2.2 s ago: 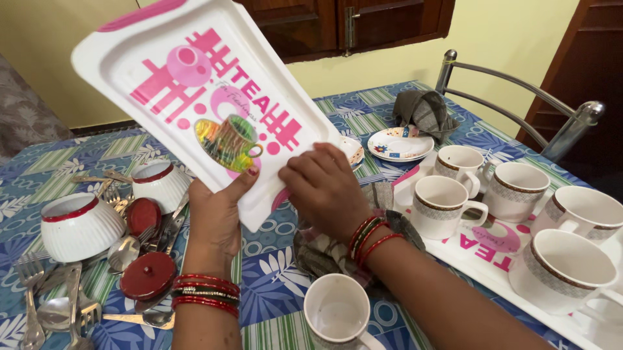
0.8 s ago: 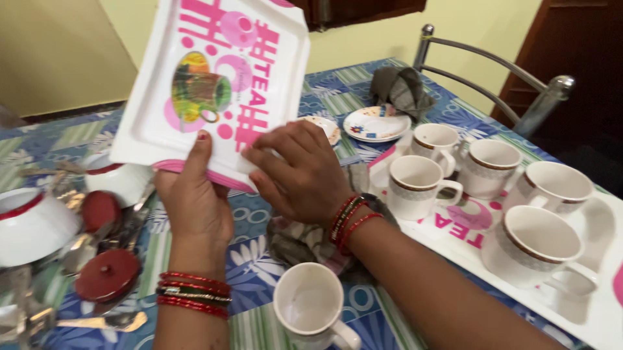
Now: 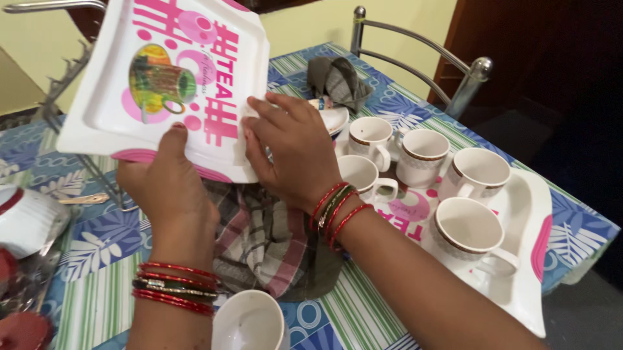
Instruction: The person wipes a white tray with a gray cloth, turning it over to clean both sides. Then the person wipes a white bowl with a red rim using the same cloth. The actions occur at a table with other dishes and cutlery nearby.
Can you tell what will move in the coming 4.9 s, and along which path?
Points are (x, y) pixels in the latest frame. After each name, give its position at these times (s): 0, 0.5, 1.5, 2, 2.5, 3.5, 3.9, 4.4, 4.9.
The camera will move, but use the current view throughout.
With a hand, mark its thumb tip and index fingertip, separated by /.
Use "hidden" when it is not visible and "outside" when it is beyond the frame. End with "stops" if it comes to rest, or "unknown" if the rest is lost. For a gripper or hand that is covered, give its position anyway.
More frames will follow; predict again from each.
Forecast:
small white tray with pink TEA print: (173, 78) (190, 61) (234, 55) (238, 74) (244, 65) (217, 71) (199, 91) (170, 99) (176, 104)
gray cloth: (337, 82) (337, 82) (337, 82) (337, 82) (338, 81) (180, 56) (154, 79) (126, 93) (140, 101)
left hand: (184, 125)/(160, 112) (198, 93)/(179, 85) (240, 86)/(237, 86) (245, 98)/(241, 97) (249, 90)/(247, 95) (182, 66)/(208, 88) (167, 81)/(201, 100) (142, 94)/(184, 121) (169, 107)/(190, 131)
right hand: (250, 137)/(245, 121) (280, 108)/(281, 81) (284, 101)/(279, 75) (300, 87)/(296, 58) (307, 75)/(306, 74) (188, 73)/(204, 72) (181, 94)/(201, 88) (144, 102)/(183, 112) (164, 105)/(194, 110)

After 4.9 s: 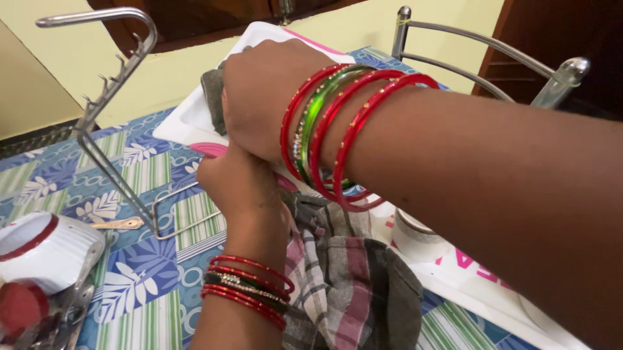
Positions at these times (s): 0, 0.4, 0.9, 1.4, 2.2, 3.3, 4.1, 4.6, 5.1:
small white tray with pink TEA print: (243, 102) (242, 102) (241, 112) (241, 114) (223, 121) (217, 133) (221, 196) (223, 209) (228, 211)
gray cloth: (215, 97) (236, 97) (221, 103) (216, 112) (188, 115) (181, 158) (164, 296) (175, 291) (178, 303)
left hand: (237, 105)/(255, 131) (245, 104)/(259, 129) (240, 102)/(254, 117) (245, 110)/(255, 126) (194, 109)/(229, 120) (141, 136)/(191, 143) (131, 205)/(190, 201) (146, 209)/(180, 236) (153, 211)/(178, 220)
right hand: (233, 102)/(260, 108) (240, 101)/(264, 106) (241, 110)/(265, 112) (242, 113)/(267, 111) (219, 126)/(238, 118) (225, 175)/(175, 127) (224, 254)/(172, 210) (232, 236)/(200, 174) (233, 253)/(193, 197)

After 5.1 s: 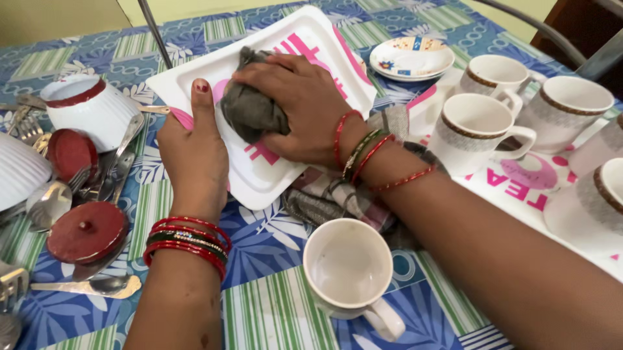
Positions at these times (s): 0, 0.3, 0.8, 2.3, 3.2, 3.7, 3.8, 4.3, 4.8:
small white tray with pink TEA print: (265, 102) (264, 104) (266, 104) (266, 91) (269, 84) (265, 81) (264, 81) (271, 79) (267, 81)
gray cloth: (253, 102) (241, 110) (262, 80) (259, 92) (306, 54) (271, 78) (255, 95) (270, 78) (291, 63)
left hand: (200, 82)/(217, 106) (196, 81)/(214, 99) (202, 80)/(215, 101) (194, 72)/(210, 103) (214, 66)/(205, 119) (217, 74)/(206, 97) (215, 75)/(205, 102) (220, 76)/(210, 89) (213, 78)/(208, 95)
right hand: (267, 141)/(237, 77) (257, 155)/(215, 89) (262, 123)/(255, 55) (268, 137)/(240, 69) (300, 94)/(313, 14) (276, 126)/(271, 42) (268, 142)/(249, 61) (273, 128)/(256, 47) (290, 109)/(296, 24)

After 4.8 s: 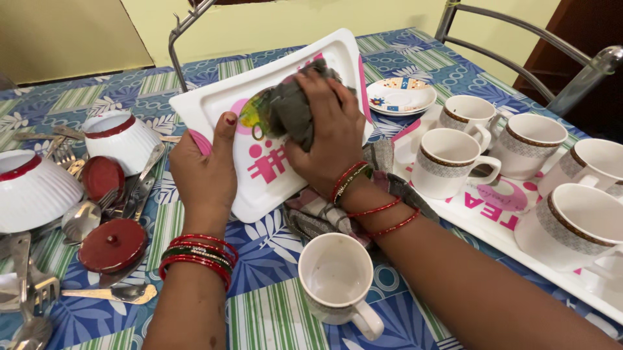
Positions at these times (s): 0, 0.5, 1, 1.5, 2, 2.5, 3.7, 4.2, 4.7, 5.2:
small white tray with pink TEA print: (274, 119) (273, 117) (250, 103) (223, 100) (229, 86) (167, 69) (170, 60) (201, 54) (230, 87) (266, 100)
gray cloth: (295, 105) (265, 127) (258, 143) (267, 164) (274, 154) (256, 169) (269, 158) (246, 176) (265, 161) (233, 183)
left hand: (231, 116)/(225, 128) (225, 112)/(220, 129) (188, 104)/(196, 122) (150, 95)/(163, 101) (153, 99)/(178, 112) (150, 104)/(176, 102) (125, 87)/(151, 76) (114, 99)/(145, 82) (135, 94)/(189, 77) (139, 101)/(208, 97)
right hand: (293, 141)/(300, 76) (273, 162)/(258, 100) (268, 172)/(237, 127) (267, 168)/(251, 155) (277, 159)/(266, 138) (258, 164)/(243, 152) (270, 156)/(257, 140) (243, 173)/(230, 161) (258, 161)/(245, 147) (232, 203)/(196, 145)

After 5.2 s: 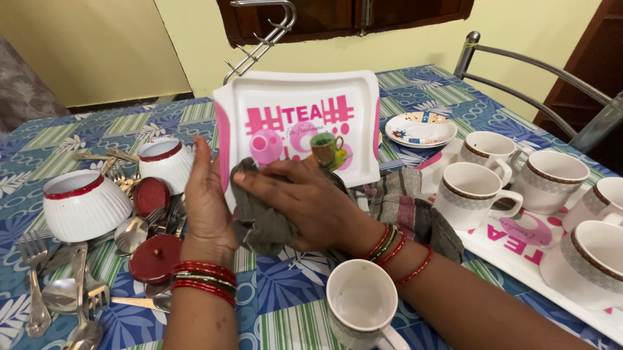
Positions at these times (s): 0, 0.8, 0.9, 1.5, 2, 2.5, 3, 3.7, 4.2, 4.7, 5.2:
small white tray with pink TEA print: (299, 136) (287, 124) (283, 128) (288, 130) (289, 130) (290, 127) (293, 131) (291, 136) (289, 136) (250, 133) (212, 148)
gray cloth: (268, 209) (246, 185) (247, 173) (244, 165) (248, 171) (242, 160) (241, 152) (256, 143) (270, 135) (299, 163) (300, 199)
left hand: (194, 137)/(248, 132) (168, 127)/(211, 139) (143, 132)/(205, 145) (154, 138)/(227, 155) (140, 137)/(230, 142) (150, 138)/(221, 162) (164, 138)/(213, 177) (194, 133)/(223, 172) (211, 133)/(226, 171) (154, 138)/(176, 180) (115, 139)/(133, 181)
right hand: (265, 228)/(240, 176) (259, 197)/(221, 146) (251, 194)/(222, 138) (241, 188)/(211, 132) (243, 194)/(210, 151) (247, 169)/(199, 143) (245, 155)/(202, 123) (265, 152)/(231, 104) (276, 152)/(242, 109) (305, 184)/(275, 137) (309, 206)/(289, 180)

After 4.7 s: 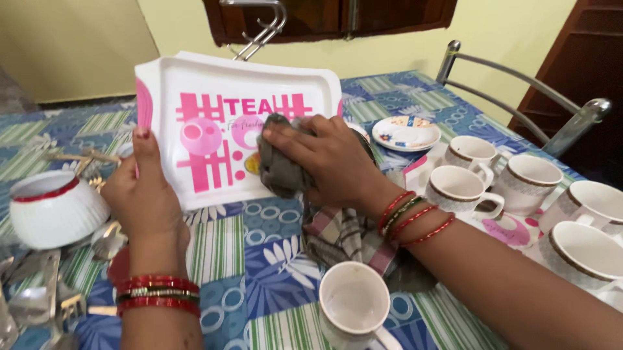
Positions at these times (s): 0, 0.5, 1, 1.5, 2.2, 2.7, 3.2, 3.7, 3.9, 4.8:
small white tray with pink TEA print: (240, 129) (201, 144) (221, 147) (229, 161) (192, 137) (140, 107) (127, 90) (135, 96) (134, 95) (143, 98)
gray cloth: (290, 160) (291, 197) (281, 195) (277, 209) (260, 214) (272, 185) (270, 179) (270, 180) (273, 166) (281, 167)
left hand: (140, 132)/(163, 176) (97, 133)/(116, 177) (129, 136)/(155, 167) (142, 149)/(158, 149) (138, 149)/(162, 137) (138, 139)/(172, 121) (163, 129)/(185, 99) (148, 135)/(181, 104) (146, 136)/(180, 105) (148, 131)/(184, 103)
right hand: (295, 182)/(266, 134) (300, 204)/(280, 178) (294, 212)/(270, 178) (288, 213)/(264, 196) (274, 212)/(250, 197) (267, 183)/(238, 172) (268, 176)/(239, 161) (267, 176)/(244, 156) (270, 176)/(250, 146) (276, 176)/(255, 144)

